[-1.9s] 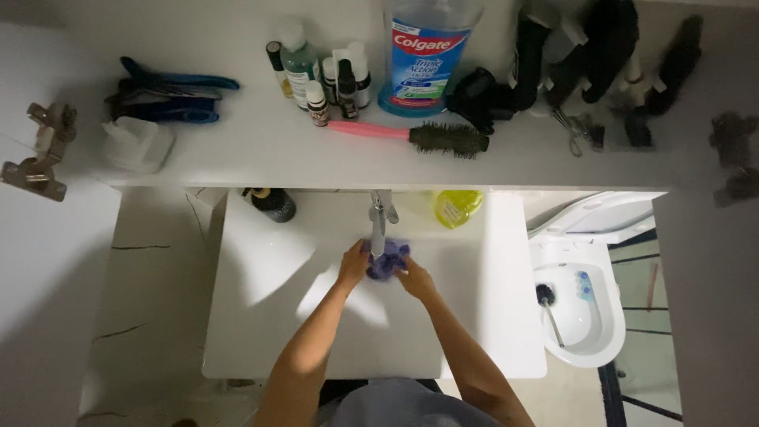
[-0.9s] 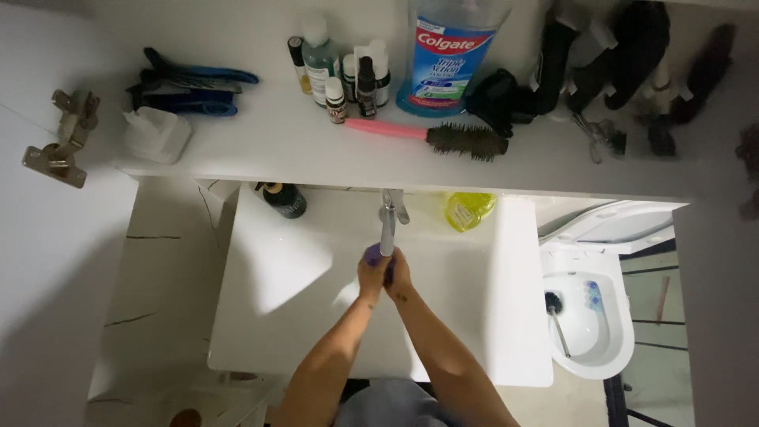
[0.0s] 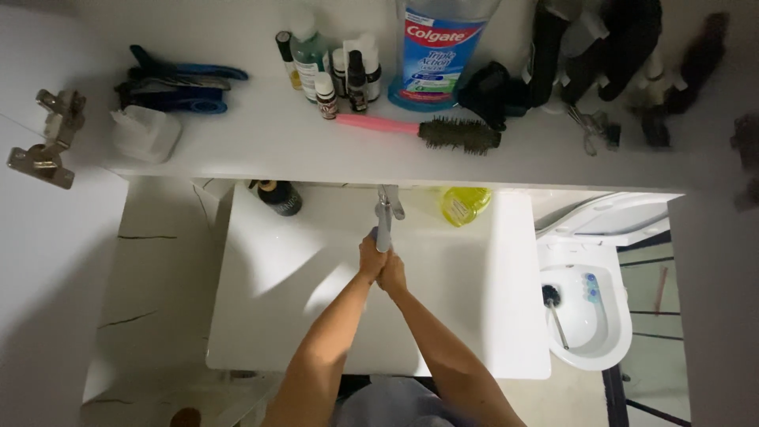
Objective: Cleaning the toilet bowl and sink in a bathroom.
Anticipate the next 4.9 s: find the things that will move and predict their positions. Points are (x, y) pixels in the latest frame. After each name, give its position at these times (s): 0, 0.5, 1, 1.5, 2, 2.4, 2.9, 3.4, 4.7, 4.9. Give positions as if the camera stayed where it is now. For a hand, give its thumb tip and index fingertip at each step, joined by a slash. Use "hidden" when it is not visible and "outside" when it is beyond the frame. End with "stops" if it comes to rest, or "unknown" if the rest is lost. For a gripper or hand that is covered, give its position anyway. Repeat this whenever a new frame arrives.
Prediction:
purple cleaning cloth: (376, 241) (404, 251) (412, 193) (407, 231) (433, 279) (430, 265) (439, 274) (440, 271) (406, 224) (399, 235)
left hand: (389, 238)/(387, 235) (396, 241)/(390, 233) (363, 203)/(355, 184) (387, 245)/(386, 216) (361, 230)/(367, 232) (388, 221)/(393, 212) (369, 226)/(373, 227) (404, 195)/(413, 193) (394, 203)/(370, 195) (396, 207)/(370, 195)
right hand: (373, 264)/(384, 243) (416, 248)/(418, 254) (405, 217)/(403, 189) (413, 246)/(408, 233) (440, 285)/(439, 272) (437, 271)/(439, 255) (444, 278)/(447, 261) (445, 275)/(450, 259) (399, 215)/(407, 202) (397, 224)/(393, 211)

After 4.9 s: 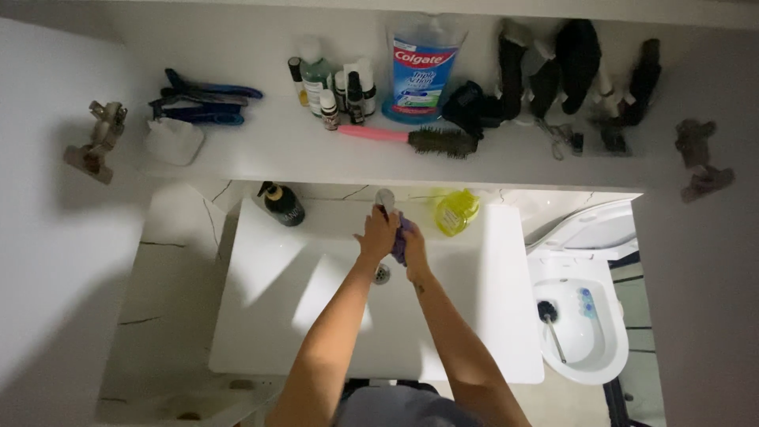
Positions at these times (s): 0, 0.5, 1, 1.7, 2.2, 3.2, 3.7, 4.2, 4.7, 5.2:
purple cleaning cloth: (401, 237) (409, 210) (457, 161) stops
yellow spray bottle: (457, 210) (457, 210) (458, 201) (414, 267) (417, 337) outside (594, 415) (599, 381) (577, 356) (568, 351)
toilet brush with black bristles: (550, 324) (550, 324) (550, 324) (550, 324) (550, 324) (550, 324) (550, 324) (550, 324) (550, 324) (583, 298)
left hand: (396, 212)/(372, 204) (396, 219)/(375, 207) (405, 251)/(395, 248) (432, 259)/(405, 233) (439, 308)/(418, 273) outside/(646, 424) (623, 382)/(618, 366) (626, 344)/(620, 338) (598, 320)/(594, 314) (593, 319)/(587, 308)
right hand: (398, 228)/(394, 217) (409, 223)/(417, 202) (447, 204)/(482, 185) (409, 280)/(429, 255) (404, 355)/(434, 325) outside outside (661, 398)/(661, 388) (602, 341)/(597, 332) (567, 326)/(571, 325)

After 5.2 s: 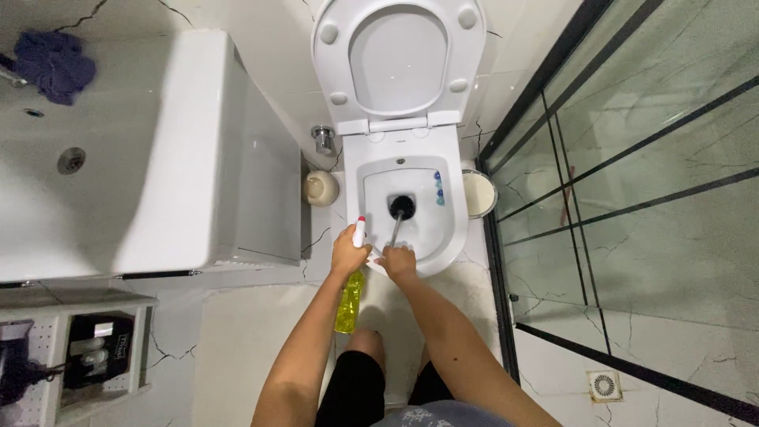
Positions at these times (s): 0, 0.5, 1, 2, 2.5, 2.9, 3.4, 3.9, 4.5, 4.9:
yellow spray bottle: (350, 294) (358, 305) (356, 310) (342, 341) (199, 252) (153, 184) (161, 219) stops
toilet brush with black bristles: (398, 219) (416, 223) (432, 232) (426, 231) (413, 237) (409, 236) (406, 231) (402, 224) (381, 200) (407, 199)
left hand: (368, 246)/(362, 233) (384, 271)/(383, 262) (378, 286)/(379, 274) (385, 320)/(387, 300) (176, 238)/(145, 192) (110, 134)/(101, 128) (203, 247)/(162, 253) (412, 249)/(416, 253) (371, 223)/(373, 213) (393, 217)/(392, 214)
right hand: (376, 260)/(386, 257) (433, 240)/(437, 240) (463, 255)/(456, 252) (452, 259)/(449, 269) (440, 261)/(435, 273) (433, 258)/(429, 268) (427, 259)/(420, 270) (410, 266)/(408, 262) (425, 263)/(422, 260) (423, 261)/(420, 258)

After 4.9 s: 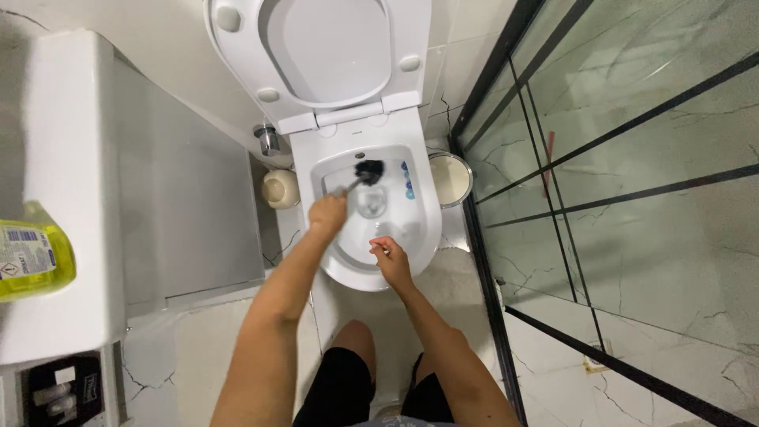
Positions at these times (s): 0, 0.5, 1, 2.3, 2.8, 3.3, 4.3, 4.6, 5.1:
toilet brush with black bristles: (361, 179) (359, 205) (364, 237) (326, 219) (331, 175) (327, 194) (372, 250) (324, 218) (357, 170)
left hand: (340, 202)/(340, 198) (349, 224)/(351, 223) (336, 266)/(341, 249) (309, 241)/(306, 232) (314, 191)/(311, 193) (320, 220)/(318, 218) (341, 270)/(353, 260) (298, 225)/(295, 224) (335, 180)/(334, 181)
right hand: (374, 245)/(371, 243) (373, 246)/(375, 245) (377, 240)/(377, 241) (369, 234)/(370, 231) (367, 234)/(369, 230) (369, 235)/(374, 228) (378, 234)/(383, 226) stops

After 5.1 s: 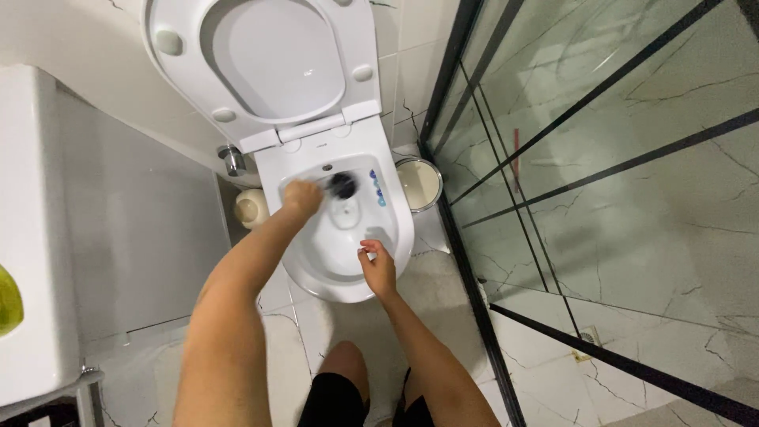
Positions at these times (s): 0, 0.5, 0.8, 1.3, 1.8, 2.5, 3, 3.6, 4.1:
toilet brush with black bristles: (336, 185) (352, 213) (352, 261) (342, 229) (313, 244) (322, 250) (316, 197) (333, 267) (320, 264)
left hand: (314, 197)/(314, 197) (329, 239)/(329, 234) (322, 277)/(332, 271) (323, 251)/(326, 251) (291, 260)/(292, 258) (310, 270)/(310, 269) (302, 207)/(302, 208) (309, 274)/(307, 275) (292, 269)/(294, 269)

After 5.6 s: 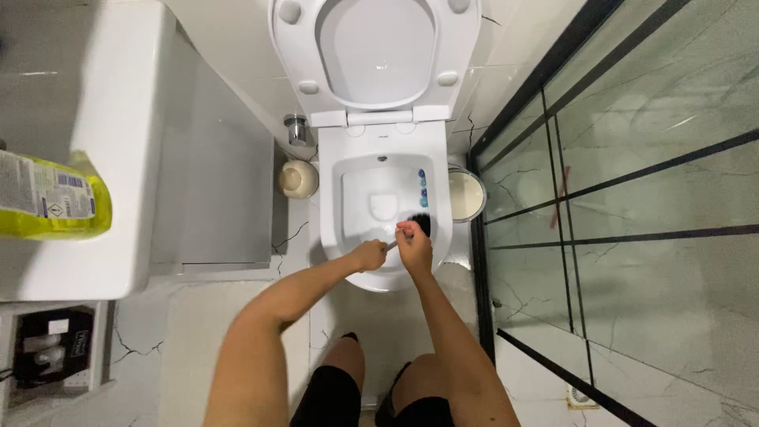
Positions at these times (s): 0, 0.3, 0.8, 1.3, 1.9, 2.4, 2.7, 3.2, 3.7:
toilet brush with black bristles: (401, 237) (355, 235) (393, 173) (378, 240) (372, 207) (373, 182) (393, 185) (385, 215) (349, 236)
left hand: (383, 252)/(383, 253) (339, 244)/(337, 242) (366, 187)/(370, 175) (356, 253)/(354, 250) (365, 219)/(364, 217) (356, 209)/(362, 209) (371, 207)/(374, 204) (365, 235)/(366, 234) (325, 238)/(324, 238)
right hand: (397, 230)/(399, 225) (396, 231)/(398, 227) (400, 232)/(402, 228) (396, 238)/(397, 233) (399, 237)/(401, 234) (394, 242)/(395, 238) (396, 242)/(396, 238) (392, 247)/(394, 244) (397, 240)/(397, 236)

